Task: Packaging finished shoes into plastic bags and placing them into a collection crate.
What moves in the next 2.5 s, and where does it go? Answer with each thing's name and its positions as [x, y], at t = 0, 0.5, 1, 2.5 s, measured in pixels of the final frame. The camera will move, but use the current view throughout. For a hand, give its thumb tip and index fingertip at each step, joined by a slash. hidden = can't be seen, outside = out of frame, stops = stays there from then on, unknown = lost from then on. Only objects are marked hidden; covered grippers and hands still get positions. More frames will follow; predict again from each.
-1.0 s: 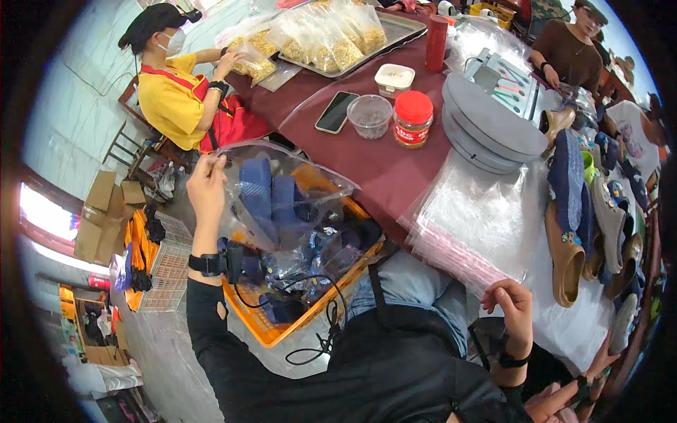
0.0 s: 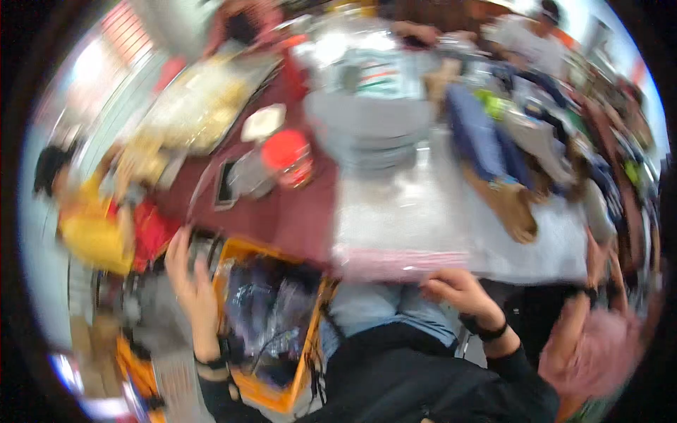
right hand: [425, 285]/[419, 287] [427, 288]/[422, 289] [430, 275]/[425, 275] [595, 204]/[591, 195]

